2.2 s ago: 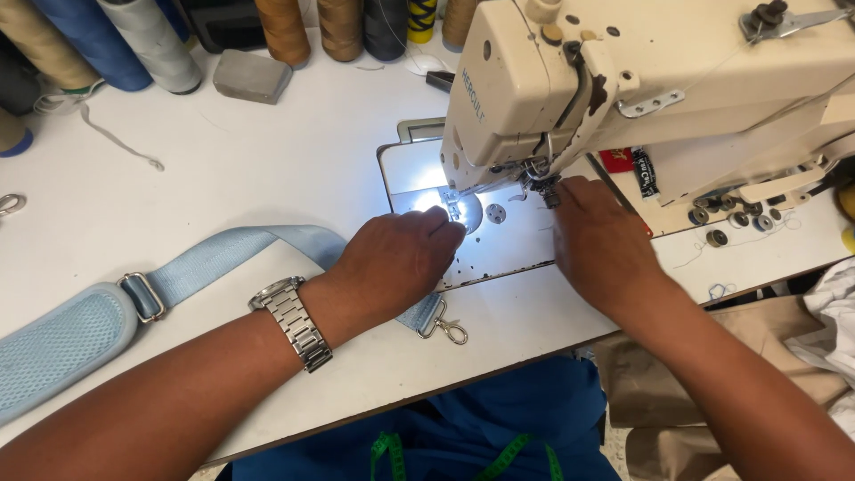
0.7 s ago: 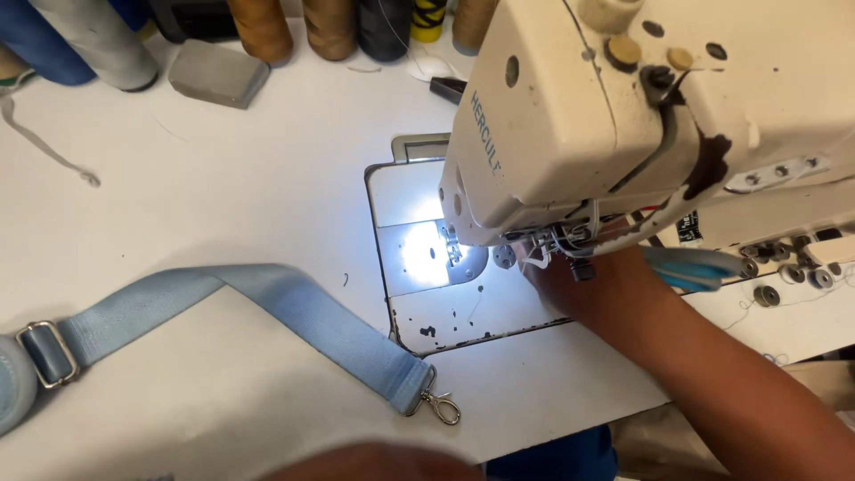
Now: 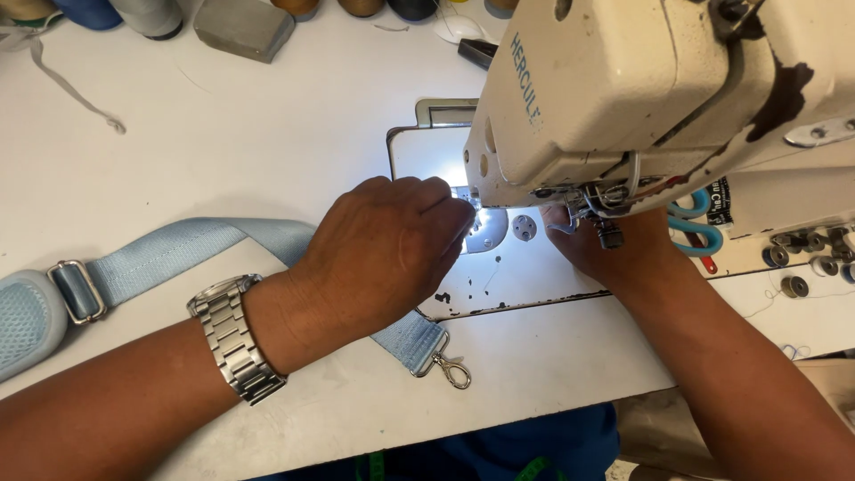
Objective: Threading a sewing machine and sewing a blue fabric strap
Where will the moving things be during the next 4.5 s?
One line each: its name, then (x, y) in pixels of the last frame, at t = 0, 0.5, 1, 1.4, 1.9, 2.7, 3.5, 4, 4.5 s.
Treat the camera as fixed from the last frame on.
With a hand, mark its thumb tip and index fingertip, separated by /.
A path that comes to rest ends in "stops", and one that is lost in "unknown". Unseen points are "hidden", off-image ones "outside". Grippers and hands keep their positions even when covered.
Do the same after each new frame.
left hand: (451, 226)/(441, 236) (453, 225)/(440, 235) (448, 225)/(438, 237) (451, 223)/(438, 237) (449, 217)/(437, 228) (465, 219)/(453, 226) (470, 212)/(459, 225) (455, 216)/(461, 227) (483, 232)/(473, 217)
right hand: (559, 200)/(567, 194) (569, 197)/(577, 224) (562, 211)/(571, 228) (564, 209)/(571, 227) (561, 209)/(563, 223) (552, 202)/(556, 214) (503, 212)/(491, 190) (505, 218)/(502, 184) (509, 216)/(504, 185)

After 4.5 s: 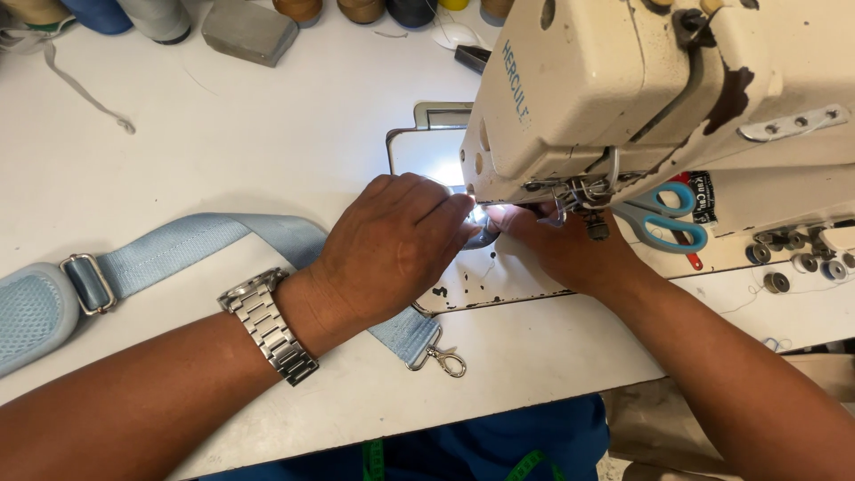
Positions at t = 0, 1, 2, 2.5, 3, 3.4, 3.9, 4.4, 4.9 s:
left hand: (474, 224)/(465, 209) (476, 240)/(491, 243) (453, 227)/(432, 250) (438, 218)/(412, 242) (436, 212)/(417, 235) (437, 218)/(419, 244) (465, 236)/(437, 241) (450, 217)/(426, 242) (447, 213)/(426, 235)
right hand: (499, 210)/(495, 182) (517, 267)/(511, 270) (492, 219)/(479, 221) (495, 216)/(498, 206) (491, 215)/(496, 206) (485, 223)/(489, 208) (484, 216)/(473, 216) (488, 212)/(489, 203) (494, 213)/(498, 201)

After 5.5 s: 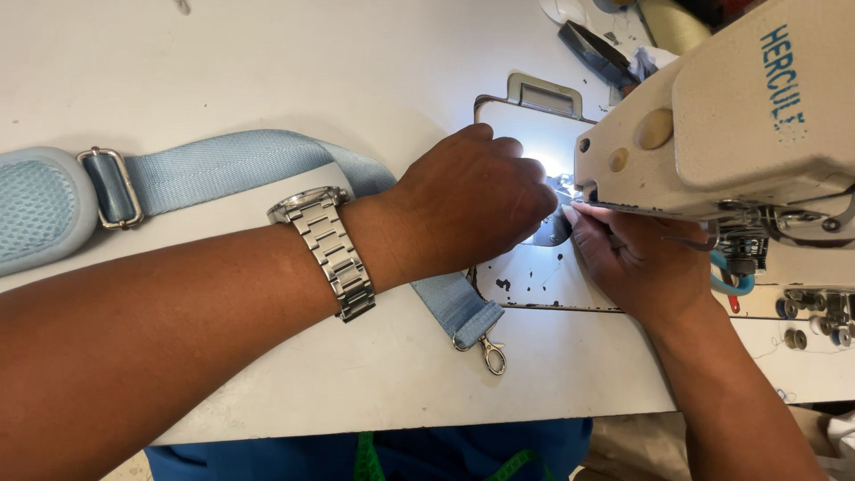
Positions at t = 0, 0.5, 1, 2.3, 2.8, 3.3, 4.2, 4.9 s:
right hand: (576, 215)/(582, 199) (578, 210)/(587, 199) (577, 201)/(589, 199) (610, 307)/(603, 289) unknown

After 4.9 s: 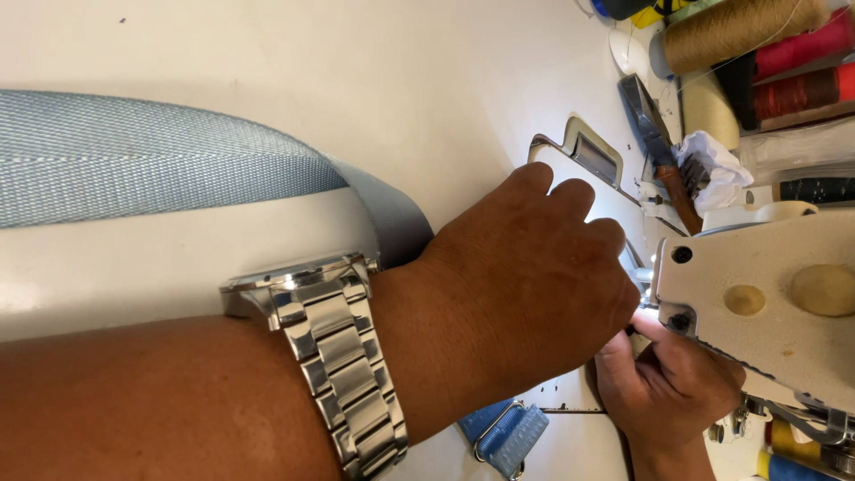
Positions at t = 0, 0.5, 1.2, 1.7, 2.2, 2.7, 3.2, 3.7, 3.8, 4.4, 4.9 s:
left hand: (596, 309)/(582, 316) (596, 306)/(586, 316) (596, 304)/(594, 305) (591, 300)/(578, 312) (591, 305)/(578, 317) (590, 304)/(577, 316) (591, 301)/(582, 312) (613, 338)/(566, 358) (606, 351)/(570, 370) (545, 398)/(544, 376) (573, 244)/(549, 230)
right hand: (617, 316)/(625, 315) (627, 321)/(628, 320) (620, 316)/(626, 312) (612, 312)/(624, 336) (612, 313)/(619, 326) (611, 314)/(620, 323) (615, 310)/(626, 344) (638, 322)/(663, 378) (628, 333)/(638, 349) (591, 376)/(587, 351) (613, 384)/(614, 368)

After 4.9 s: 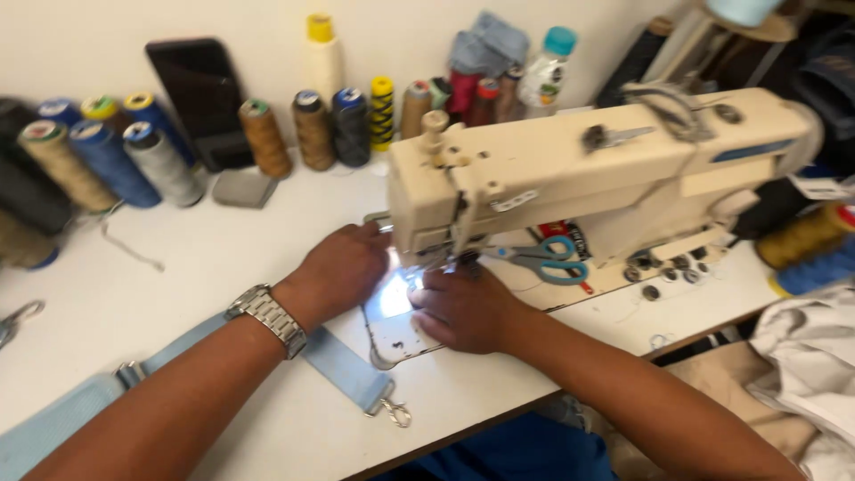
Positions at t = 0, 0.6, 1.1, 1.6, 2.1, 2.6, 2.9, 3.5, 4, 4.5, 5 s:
light blue shoulder strap: (187, 345) (187, 345) (187, 345) (187, 345) (187, 345) (187, 345) (187, 345) (187, 345) (187, 345) (187, 345) (198, 328)
left hand: (385, 268)/(376, 269) (379, 237)/(383, 235) (384, 240)/(388, 232) (387, 234)/(390, 231) (388, 236)/(388, 234) (386, 229)/(386, 227) (386, 229)/(388, 225) (383, 227)/(385, 223) (383, 226)/(383, 226) (367, 226)/(379, 210) (350, 342)/(345, 332)
right hand: (415, 314)/(421, 306) (462, 326)/(460, 312) (528, 316)/(527, 295) (807, 66)/(799, 67) outside/(785, 2) (476, 271)/(462, 296) (472, 270)/(465, 294) (449, 295)/(452, 297) (405, 319)/(437, 264) (405, 361)/(401, 348) (382, 365)/(377, 351)

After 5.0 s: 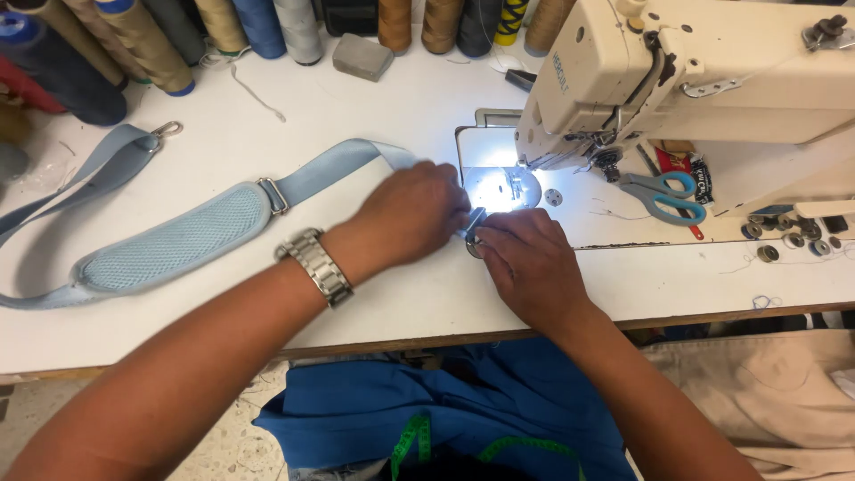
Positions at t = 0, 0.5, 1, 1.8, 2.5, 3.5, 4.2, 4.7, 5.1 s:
light blue shoulder strap: (318, 172) (316, 170) (315, 171) (410, 205) (324, 210) (318, 215) (324, 203) stops
left hand: (461, 213)/(455, 205) (464, 229)/(454, 232) (452, 227)/(449, 223) (434, 151)/(426, 154) (501, 216)/(509, 211) (498, 205)/(521, 192) (503, 206)/(520, 205) (500, 208)/(517, 209) (498, 210)/(515, 209)
right hand: (483, 244)/(479, 231) (494, 222)/(479, 215) (492, 231)/(485, 229) (499, 270)/(480, 258) (538, 230)/(521, 218) (557, 223)/(526, 211) (548, 212)/(526, 214) stops

